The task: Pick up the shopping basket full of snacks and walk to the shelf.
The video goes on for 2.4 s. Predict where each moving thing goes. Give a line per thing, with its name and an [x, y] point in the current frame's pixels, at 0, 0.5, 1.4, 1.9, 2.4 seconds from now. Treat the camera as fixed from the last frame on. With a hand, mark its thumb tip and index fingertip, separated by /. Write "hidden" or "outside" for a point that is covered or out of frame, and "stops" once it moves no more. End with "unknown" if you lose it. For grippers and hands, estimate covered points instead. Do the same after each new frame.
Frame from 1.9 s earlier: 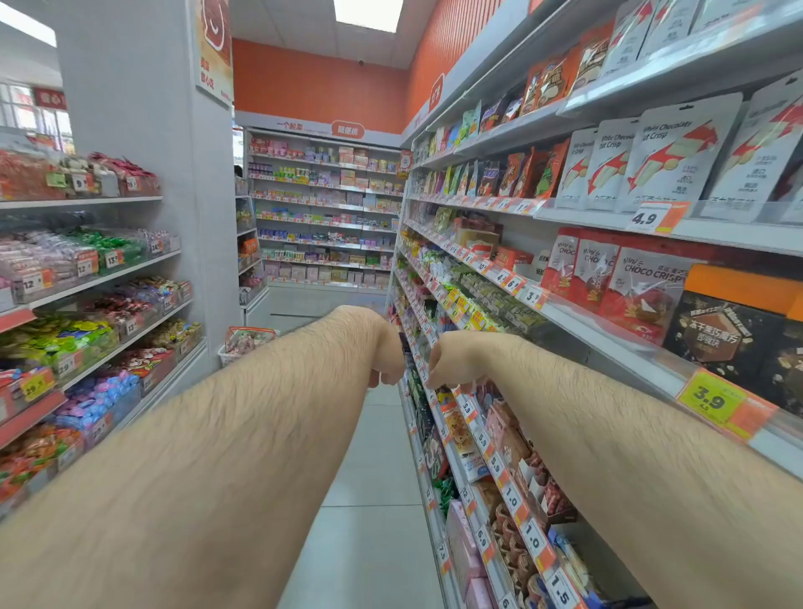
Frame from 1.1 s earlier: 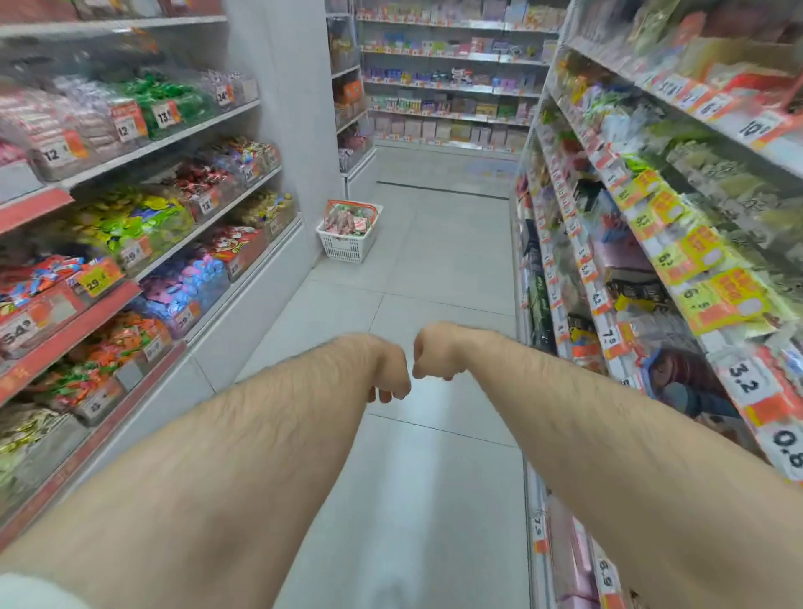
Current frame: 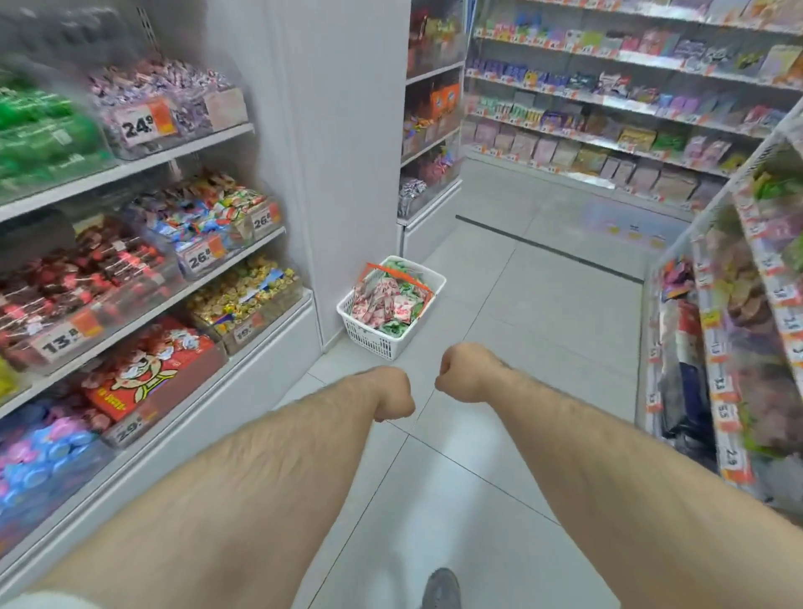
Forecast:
left hand: [403, 406]/[397, 414] [420, 267]/[420, 272] [386, 280]/[387, 286] unknown
right hand: [441, 378]/[445, 380] [430, 250]/[431, 250] [389, 267]/[394, 268] [391, 261]/[395, 266] [378, 257]/[381, 264]

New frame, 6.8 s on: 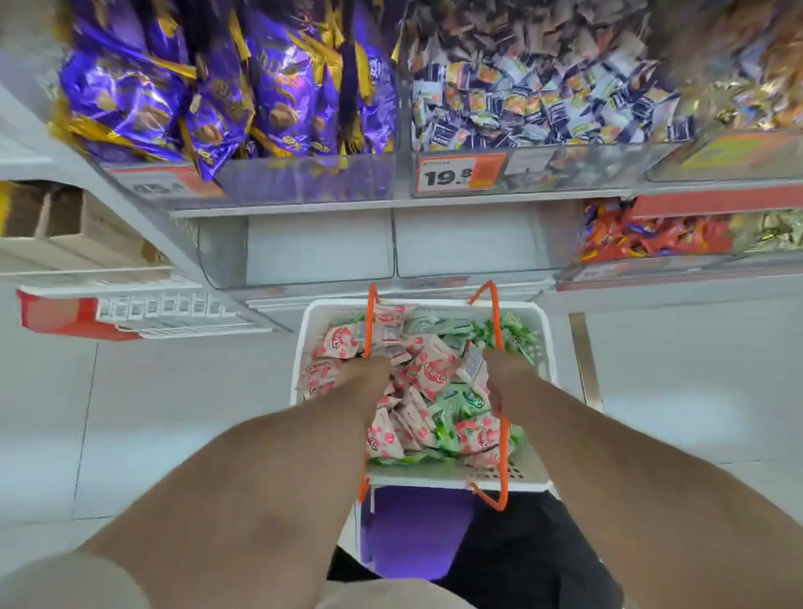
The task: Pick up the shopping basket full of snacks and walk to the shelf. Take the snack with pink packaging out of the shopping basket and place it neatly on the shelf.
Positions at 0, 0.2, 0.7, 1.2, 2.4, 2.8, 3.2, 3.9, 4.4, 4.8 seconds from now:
white shopping basket with orange handles: [424, 394] [408, 395] [406, 380] [403, 395] [396, 388] stops
pink snack packet: [433, 367] [433, 367] [433, 367] [433, 367] [409, 394] [393, 378] [391, 344] [444, 246] [414, 187] [412, 177]
left hand: [386, 364]/[382, 373] [377, 364]/[376, 373] [346, 359]/[342, 368] [342, 336]/[324, 323] [388, 343]/[389, 339] [411, 363]/[394, 331] [405, 322]/[404, 306] [407, 253]/[390, 243] [402, 245]/[390, 201] [404, 245]/[391, 203]
right hand: [483, 354]/[484, 365] [478, 370]/[473, 382] [479, 354]/[481, 359] [453, 328]/[459, 315] [416, 362]/[419, 367] [408, 352]/[404, 352] [399, 326]/[405, 302] [438, 240]/[443, 229] [411, 183]/[419, 183] [408, 180]/[418, 177]

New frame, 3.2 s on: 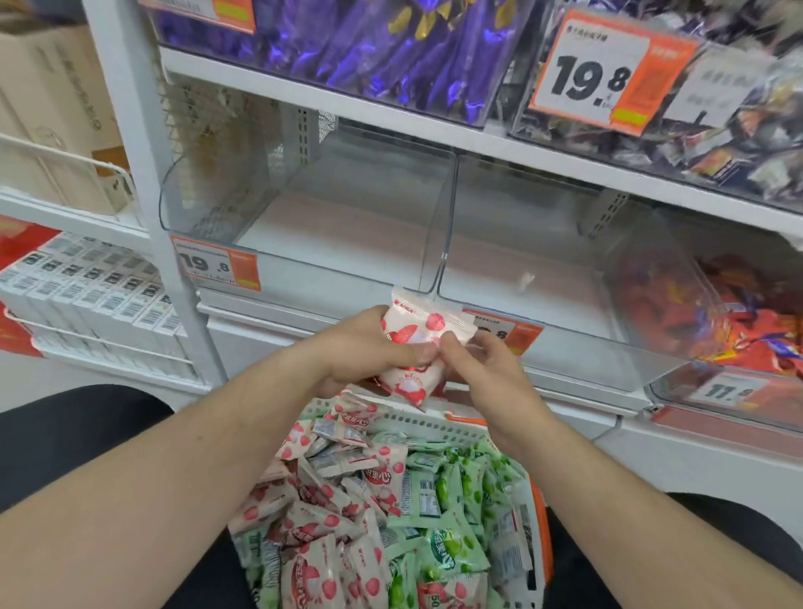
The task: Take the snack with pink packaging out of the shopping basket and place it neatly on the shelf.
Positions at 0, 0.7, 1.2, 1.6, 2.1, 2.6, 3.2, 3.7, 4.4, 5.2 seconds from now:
pink snack packet: [420, 345] [535, 234] [475, 224] [472, 221] [473, 213] stops
bunch of pink snack packets: hidden hidden hidden hidden hidden [358, 442] [407, 390] [410, 341] [339, 339] [477, 261]
left hand: [437, 355]/[438, 337] [474, 235]/[446, 229] [454, 261]/[451, 205] [457, 257]/[454, 204] [412, 334]/[413, 328] [377, 399]/[378, 389] [400, 373]/[405, 363] [410, 333]/[413, 311] [339, 308]/[335, 306] [497, 248]/[494, 232]
right hand: [436, 336]/[441, 333] [516, 245]/[522, 243] [470, 225]/[477, 234] [465, 226]/[475, 231] [440, 282]/[433, 282] [367, 460]/[366, 460] [429, 388]/[429, 373] [498, 285]/[459, 303] [406, 400]/[409, 390] [456, 275]/[456, 233]

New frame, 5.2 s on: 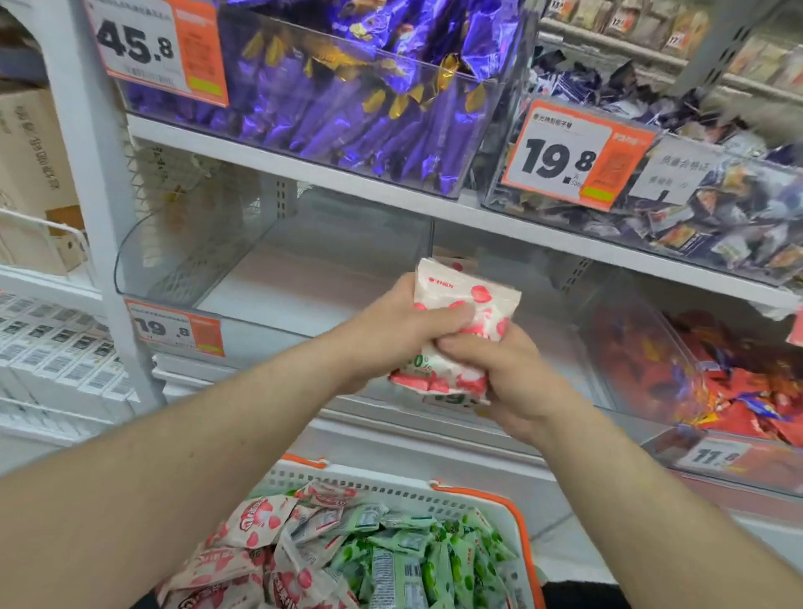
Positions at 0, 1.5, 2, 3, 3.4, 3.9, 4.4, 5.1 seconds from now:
bunch of pink snack packets: [455, 331] [457, 295] [450, 295] [445, 309] stops
bunch of pink snack packets: hidden hidden hidden hidden [302, 533] [334, 481] [287, 486] [334, 494]
left hand: [476, 320]/[472, 301] [456, 293]/[429, 269] [452, 307]/[440, 296] [315, 444]/[328, 429] [308, 473]/[305, 469] [323, 519]/[332, 468] [260, 510]/[268, 487] [304, 511]/[349, 486]
right hand: [434, 349]/[433, 302] [447, 308]/[450, 312] [457, 283]/[445, 305] [320, 494]/[335, 492] [300, 544]/[315, 520] [326, 477]/[324, 460] outside/[291, 606] [337, 489]/[341, 482]

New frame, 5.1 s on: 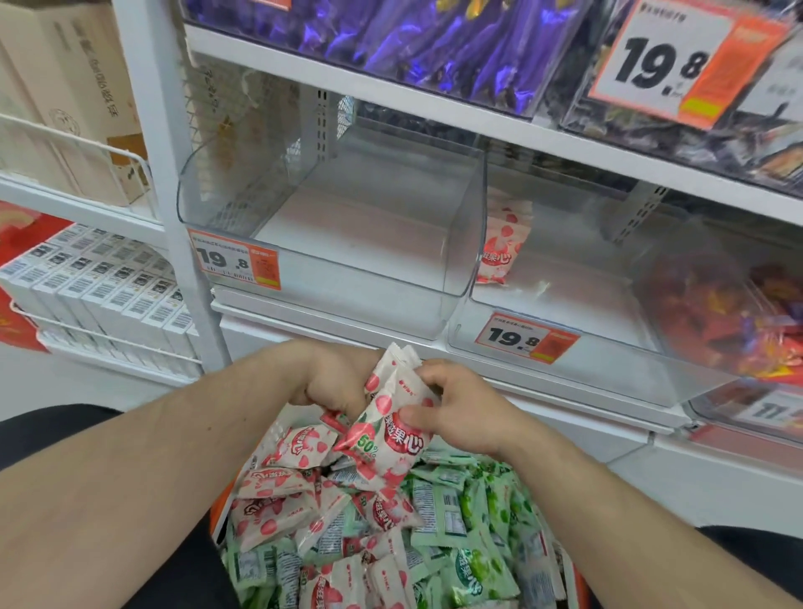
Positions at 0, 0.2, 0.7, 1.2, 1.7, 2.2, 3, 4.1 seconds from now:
bunch of pink snack packets: [389, 421] [397, 409] [466, 335] [562, 250] [507, 273] stops
left hand: [360, 434]/[400, 416] [364, 416]/[414, 402] [467, 349]/[487, 312] [511, 195]/[475, 192] [496, 287]/[473, 241] [495, 286]/[472, 242] [461, 322]/[464, 279] [382, 467]/[365, 450]
right hand: [393, 416]/[397, 409] [404, 393]/[405, 390] [471, 312]/[452, 305] [538, 254]/[537, 242] [489, 287]/[496, 274] [487, 293]/[484, 282] [486, 257]/[476, 281] [379, 565]/[393, 546]

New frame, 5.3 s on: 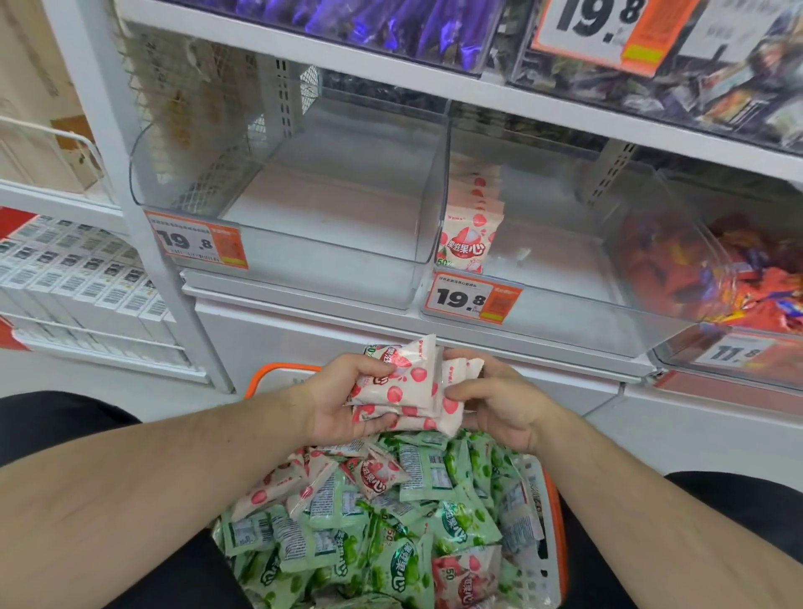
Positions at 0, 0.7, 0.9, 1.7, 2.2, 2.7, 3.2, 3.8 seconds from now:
bunch of pink snack packets: [449, 396] [451, 331] [460, 349] [432, 318] [465, 259] [487, 235] [479, 236] [488, 229]
bunch of pink snack packets: [399, 377] [409, 379] [367, 397] [424, 397] [439, 340] [412, 256] [411, 247] [423, 249]
left hand: [399, 378]/[407, 386] [405, 383]/[412, 376] [363, 405]/[378, 383] [414, 401]/[426, 367] [436, 353]/[458, 314] [407, 267]/[409, 229] [415, 254]/[409, 247] [426, 248]/[453, 252]
right hand: [440, 400]/[432, 360] [453, 348]/[445, 325] [473, 329]/[467, 311] [440, 290]/[435, 293] [456, 285]/[466, 259] [487, 244]/[490, 238] [457, 265]/[469, 266] [424, 274]/[423, 271]

